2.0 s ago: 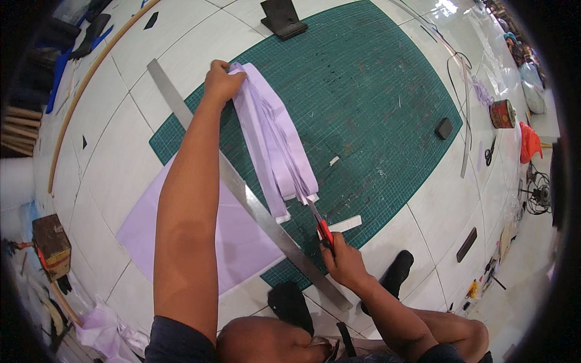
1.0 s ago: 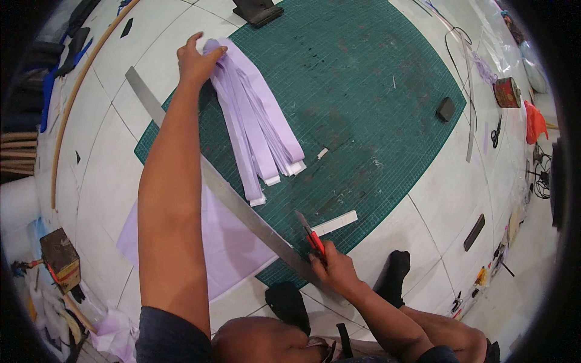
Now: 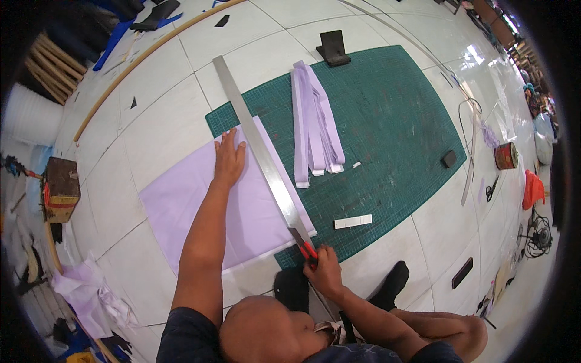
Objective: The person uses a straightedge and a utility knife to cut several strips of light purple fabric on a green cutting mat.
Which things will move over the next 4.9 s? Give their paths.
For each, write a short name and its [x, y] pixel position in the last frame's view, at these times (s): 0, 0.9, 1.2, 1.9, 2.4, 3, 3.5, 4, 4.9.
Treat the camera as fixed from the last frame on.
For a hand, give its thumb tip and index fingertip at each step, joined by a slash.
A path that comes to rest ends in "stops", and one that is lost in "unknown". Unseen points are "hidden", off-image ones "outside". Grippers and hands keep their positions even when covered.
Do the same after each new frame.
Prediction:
red utility knife: [307, 249] [367, 214] [376, 219] [304, 100] [294, 100] [295, 100] [332, 114] [353, 208] [367, 207]
long metal straightedge: [266, 163] [273, 188] [275, 182] [275, 182] [276, 186] [277, 192] stops
small white template strip: [353, 221] [353, 221] [355, 220] [276, 117] [271, 119] [270, 118] [293, 134] [324, 222] [338, 220]
left hand: [245, 145]/[238, 130] [258, 176]/[242, 133] [260, 175]/[245, 131] [262, 178]/[244, 133] unknown
right hand: [308, 266]/[318, 253] [363, 225]/[369, 208] [367, 226]/[374, 210] [289, 115]/[295, 106] [282, 116]/[290, 114] [283, 115]/[290, 112] [311, 130]/[319, 122] [338, 219]/[345, 211] [352, 216]/[359, 208]

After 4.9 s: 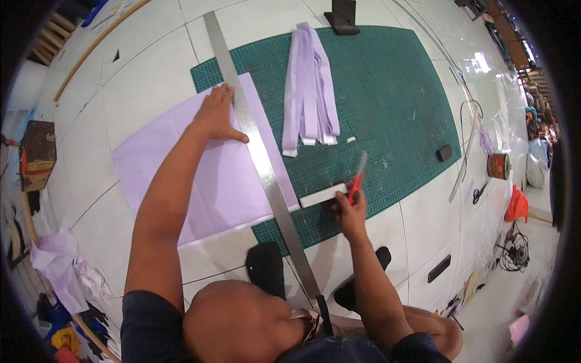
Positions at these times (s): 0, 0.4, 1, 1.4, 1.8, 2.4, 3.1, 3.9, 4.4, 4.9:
red utility knife: [356, 185] [381, 171] [277, 148] [265, 142] [273, 164] [306, 233] [267, 144] [303, 232] [285, 169] [266, 143]
small white template strip: [323, 195] [348, 180] stops
left hand: [244, 140]/[229, 87] [246, 144]/[240, 109] [257, 173]/[241, 114] stops
right hand: [338, 192]/[346, 185] [367, 175]/[381, 173] [275, 167]/[286, 162] [264, 160]/[275, 157] [273, 181]/[283, 177] [302, 249]/[316, 246] [265, 162]/[276, 161] [300, 247]/[312, 244] [284, 191]/[296, 188] [263, 161]/[275, 159]

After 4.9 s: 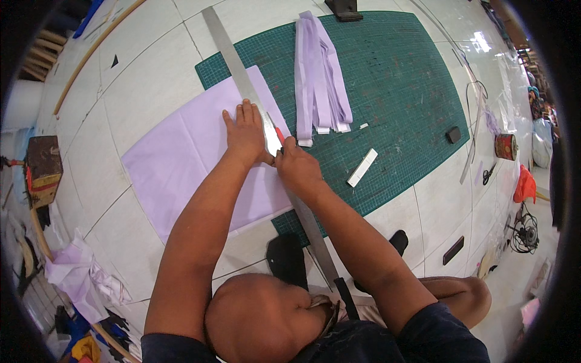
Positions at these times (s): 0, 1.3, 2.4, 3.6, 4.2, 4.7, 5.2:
red utility knife: [280, 135] [328, 185] [257, 85] [257, 89] [277, 129] [274, 112] [258, 90]
right hand: [278, 153]/[290, 150] [325, 207]/[336, 202] [258, 113]/[267, 102] [259, 109]/[266, 104] [284, 152]/[290, 145] [280, 136]/[287, 130] [259, 110]/[267, 104]

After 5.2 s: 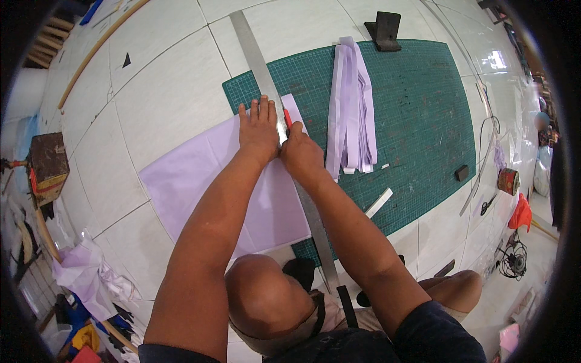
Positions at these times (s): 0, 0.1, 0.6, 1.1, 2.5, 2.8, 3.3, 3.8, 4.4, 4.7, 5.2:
red utility knife: [288, 118] [285, 118] [312, 182] [357, 190] [287, 117] [285, 112] [317, 198] [367, 210] [368, 219] [370, 220] [376, 221]
bundle of light purple fabric strips: [352, 106] [352, 106] [352, 106] [352, 106] [352, 106] [352, 106] [352, 106] [352, 106] [352, 106] [352, 106] [327, 111]
light purple fabric strip: hidden hidden [306, 156] [306, 156] [306, 156] [306, 156] [306, 156] [307, 161] [340, 155] [327, 114] hidden
left hand: [274, 142]/[269, 101] [274, 145]/[268, 101] [283, 156]/[268, 100] [285, 122]/[266, 96] [277, 150]/[270, 102] [278, 151]/[269, 100] [284, 153]/[270, 98] [284, 112]/[269, 89] [343, 84]/[332, 76] [342, 46]/[333, 37] [340, 42]/[309, 29]
right hand: [287, 141]/[295, 134] [287, 140]/[295, 133] [318, 203]/[321, 196] [349, 213]/[359, 207] [289, 139]/[295, 133] [288, 137]/[295, 131] [322, 218]/[327, 213] [361, 232]/[369, 228] [362, 237]/[367, 233] [365, 236]/[369, 232] [370, 236]/[375, 232]

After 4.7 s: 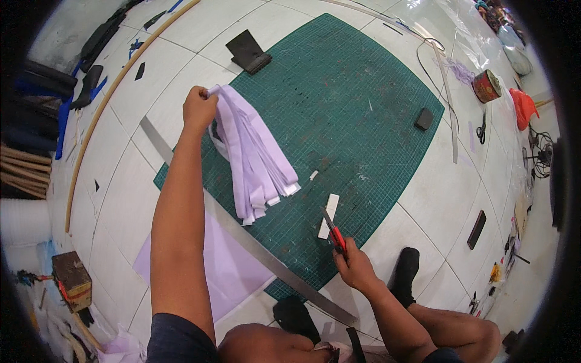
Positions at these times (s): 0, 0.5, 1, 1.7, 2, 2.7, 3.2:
red utility knife: [336, 235] [348, 231] [370, 226] [410, 182] [473, 182] [471, 140] [473, 157]
bundle of light purple fabric strips: [253, 152] [250, 154] [252, 157] [250, 158] [254, 150] [506, 95] [472, 91]
left hand: [214, 97]/[207, 95] [225, 91]/[201, 97] [237, 94]/[215, 94] [228, 90]/[212, 87] [222, 89]/[216, 82] [458, 28]/[447, 14] [455, 49]/[451, 44]
right hand: [336, 254]/[342, 247] [347, 250]/[353, 243] [367, 242]/[373, 235] [415, 201]/[416, 193] [473, 199]/[473, 191] [466, 144]/[467, 150] [469, 152]/[466, 156]

